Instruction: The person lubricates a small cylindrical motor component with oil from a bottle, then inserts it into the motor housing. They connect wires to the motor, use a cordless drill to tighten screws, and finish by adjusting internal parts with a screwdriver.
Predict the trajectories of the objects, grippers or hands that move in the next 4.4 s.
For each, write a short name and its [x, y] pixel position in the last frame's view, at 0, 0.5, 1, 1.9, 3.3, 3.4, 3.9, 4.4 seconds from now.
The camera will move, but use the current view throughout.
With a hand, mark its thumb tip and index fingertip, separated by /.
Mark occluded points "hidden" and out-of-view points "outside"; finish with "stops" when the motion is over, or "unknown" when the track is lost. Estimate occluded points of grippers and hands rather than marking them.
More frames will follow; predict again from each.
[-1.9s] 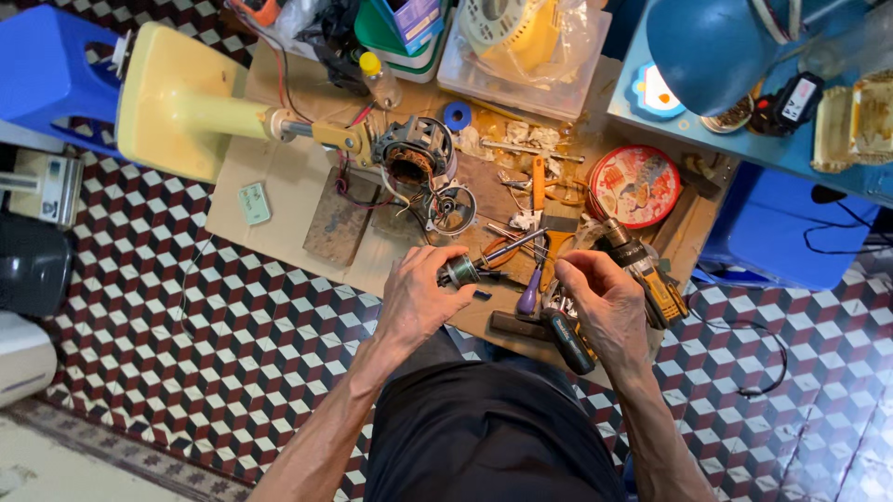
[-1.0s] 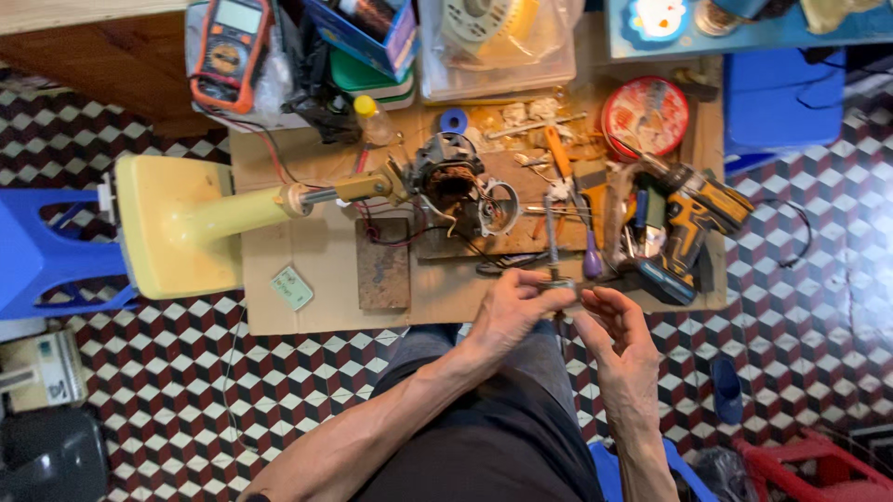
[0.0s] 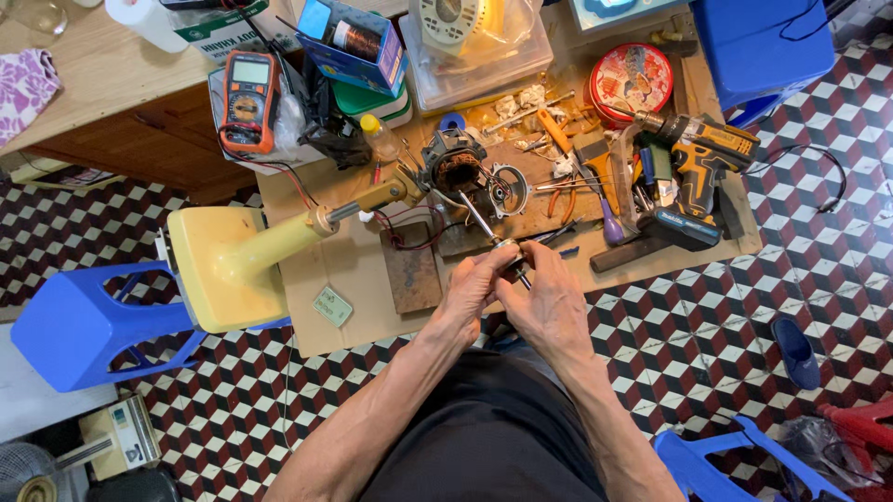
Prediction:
cylindrical metal rotor with shaft: [509, 257] [457, 200] [421, 144] [444, 126] [437, 115] stops
left hand: [508, 249]/[516, 252] [431, 198]/[440, 211] [363, 74]/[371, 73] [401, 66]/[412, 66] [398, 67]/[406, 62] [398, 89]/[402, 71] [407, 95]/[405, 64] [406, 85]/[404, 64]
right hand: [503, 279]/[526, 247] [436, 206]/[467, 198] [400, 144]/[429, 145] [428, 123]/[456, 124] [424, 103]/[440, 119] [423, 107]/[443, 121] [421, 102]/[436, 113] [425, 108]/[439, 113]

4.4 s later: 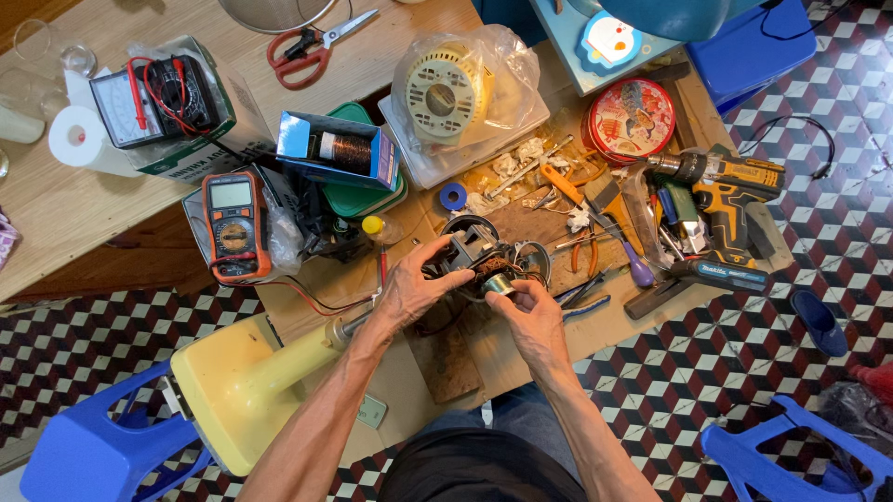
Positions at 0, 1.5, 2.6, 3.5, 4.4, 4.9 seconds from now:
cylindrical metal rotor with shaft: [497, 284] [490, 283] [484, 279] [500, 247] stops
round metal motor end cover with gearbox: [530, 262] [530, 262] [530, 262] [530, 262] [530, 262] [553, 228]
fan motor housing with copper windings: [472, 251] [462, 247] [465, 247] [463, 241] [485, 212] [485, 212]
left hand: [467, 278]/[450, 239] [463, 284]/[442, 248] [466, 281]/[444, 246] [462, 262]/[440, 229] [455, 296]/[427, 270] [611, 288]/[582, 284]
right hand: [492, 296]/[502, 287] [536, 335]/[543, 325] [511, 312]/[512, 310] [574, 310]/[562, 307] [637, 291]/[614, 293] [609, 206]/[591, 209]

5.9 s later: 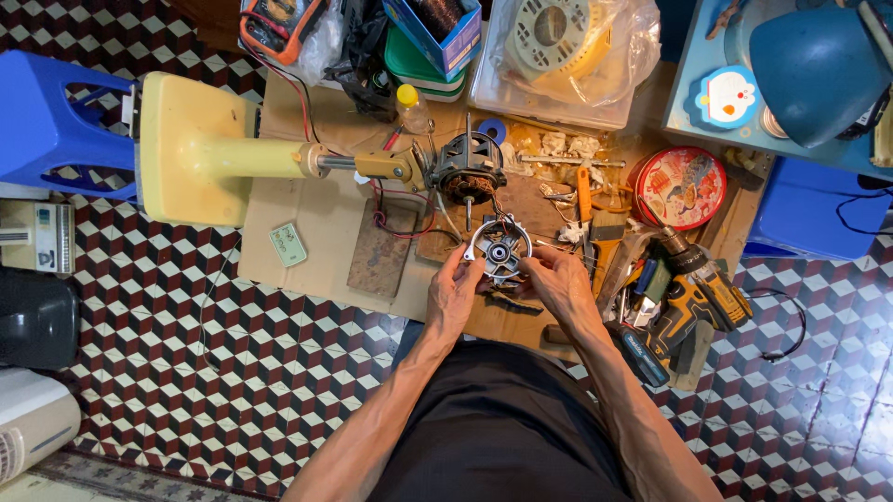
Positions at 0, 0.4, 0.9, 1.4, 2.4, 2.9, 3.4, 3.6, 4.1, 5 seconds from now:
round metal motor end cover with gearbox: [500, 251] [496, 254] [490, 257] [489, 261] [483, 261] [475, 261] [468, 259] [468, 258] [472, 255] [470, 251]
left hand: [480, 261]/[476, 242] [475, 264]/[467, 243] [466, 261]/[468, 244] [463, 264]/[465, 246] [454, 255]/[464, 248] [447, 251]/[452, 239] [436, 246]/[442, 238] [433, 244]/[440, 239] [436, 226]/[436, 246] [433, 217]/[442, 241]
right hand: [525, 261]/[517, 257] [518, 268]/[511, 258] [510, 274]/[507, 268] [508, 281]/[507, 272] [550, 255]/[544, 249] [480, 224]/[495, 223] [477, 221]/[482, 225] [470, 219]/[481, 225] [481, 219]/[489, 225] [474, 214]/[490, 211]

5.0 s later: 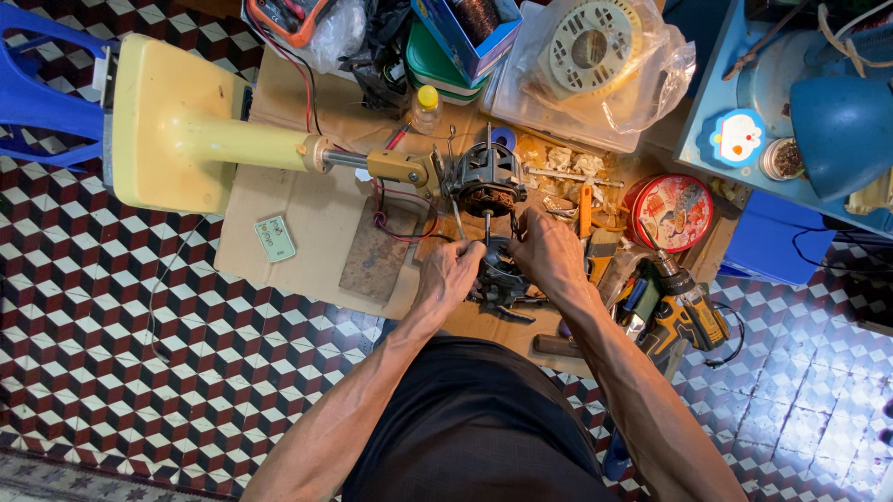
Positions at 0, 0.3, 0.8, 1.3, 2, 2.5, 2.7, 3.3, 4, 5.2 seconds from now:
round metal motor end cover with gearbox: [500, 273] [506, 268] [508, 264] [502, 254] [501, 262] [501, 264] [500, 265] [523, 283] [511, 267] [501, 260]
left hand: [478, 242]/[479, 265] [476, 240]/[481, 259] [480, 231]/[479, 255] [479, 217]/[474, 240] [486, 227]/[485, 246] [483, 231]/[487, 249] [480, 222]/[482, 246] [531, 281]/[518, 264] [506, 271]/[502, 249] [483, 244]/[489, 247]
right hand: [514, 240]/[529, 238] [557, 226]/[555, 232] [562, 243]/[546, 244] [524, 221]/[526, 228] [538, 264]/[521, 252] [532, 272]/[522, 262] [535, 269]/[527, 266] [546, 280]/[546, 274] [532, 269]/[541, 258] [531, 265]/[536, 257]

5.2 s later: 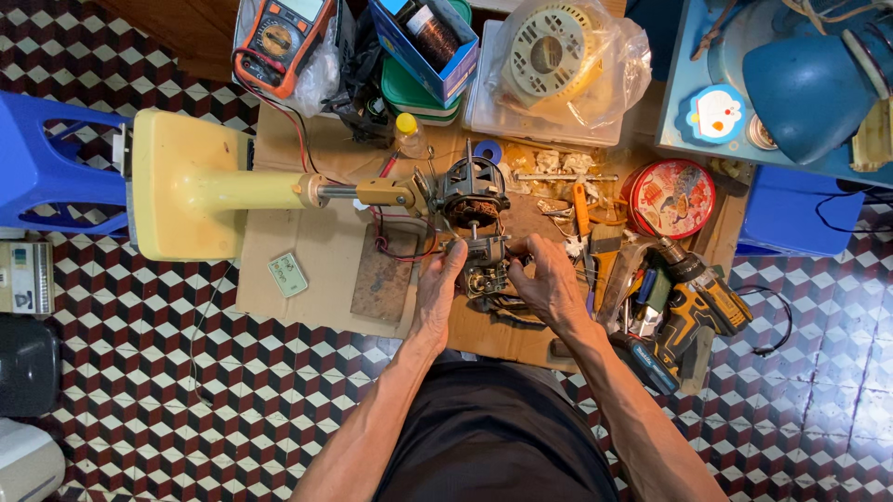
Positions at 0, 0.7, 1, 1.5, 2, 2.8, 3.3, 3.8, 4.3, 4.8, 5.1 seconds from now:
round metal motor end cover with gearbox: [483, 262] [464, 230] [454, 214] [449, 198] [448, 204] [469, 232] [477, 239] [483, 259] [489, 273] [483, 268] [481, 263]
left hand: [459, 248]/[472, 251] [448, 229]/[450, 227] [443, 224]/[439, 212] [438, 205]/[435, 194] [430, 204]/[434, 208] [450, 226]/[461, 242] [455, 230]/[463, 242] [458, 250]/[471, 260] [464, 263]/[480, 272] [458, 258]/[473, 270] [458, 254]/[473, 265]
right hand: [514, 263]/[518, 255] [495, 237]/[501, 225] [483, 222]/[491, 207] [479, 213]/[486, 195] [472, 209]/[481, 198] [497, 242]/[500, 228] [509, 254]/[514, 238] [516, 278]/[527, 260] [515, 283]/[521, 269] [514, 277]/[517, 266] [515, 261]/[512, 256]

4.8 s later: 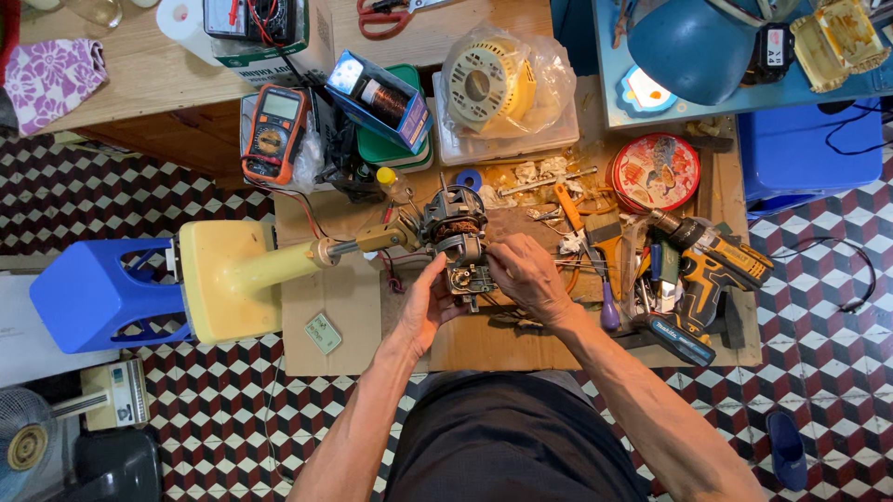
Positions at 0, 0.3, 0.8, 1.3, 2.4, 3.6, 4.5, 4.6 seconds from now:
round metal motor end cover with gearbox: [465, 261] [465, 258] [467, 256] [452, 255] [419, 249] [414, 238] stops
left hand: [440, 257]/[461, 267] [438, 254]/[459, 262] [439, 252]/[460, 261] [420, 253]/[440, 258] [396, 168]/[403, 185] [417, 181]/[406, 181] [395, 179]/[405, 183] [387, 176]/[400, 176]
right hand: [493, 261]/[492, 249] [496, 249]/[494, 246] [507, 240]/[507, 234] [429, 288]/[476, 265] [389, 268]/[444, 264] [392, 268]/[454, 256] [432, 280]/[466, 273] [410, 278]/[455, 271]

